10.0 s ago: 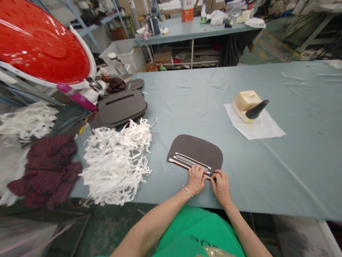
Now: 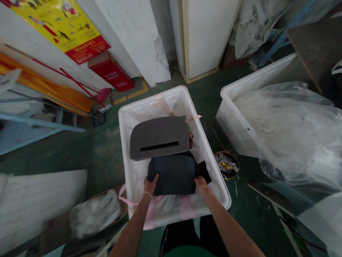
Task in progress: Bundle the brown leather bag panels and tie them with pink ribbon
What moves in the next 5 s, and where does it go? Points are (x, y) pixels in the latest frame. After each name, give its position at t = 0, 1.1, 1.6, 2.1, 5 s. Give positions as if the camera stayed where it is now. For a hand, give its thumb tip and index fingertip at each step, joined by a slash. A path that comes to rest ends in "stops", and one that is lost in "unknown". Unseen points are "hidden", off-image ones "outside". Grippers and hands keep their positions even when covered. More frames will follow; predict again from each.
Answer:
left hand: (158, 175)/(153, 175) (188, 169)/(184, 155) unknown

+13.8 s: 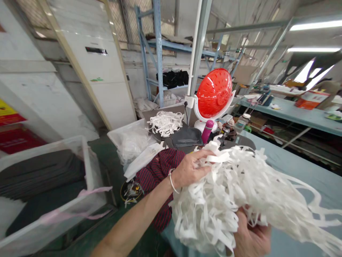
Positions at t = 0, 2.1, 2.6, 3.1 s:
left hand: (213, 170)/(217, 158) outside (5, 213)/(8, 216) (25, 205)/(25, 210)
right hand: (239, 205)/(253, 204) (30, 207)/(42, 207) unknown

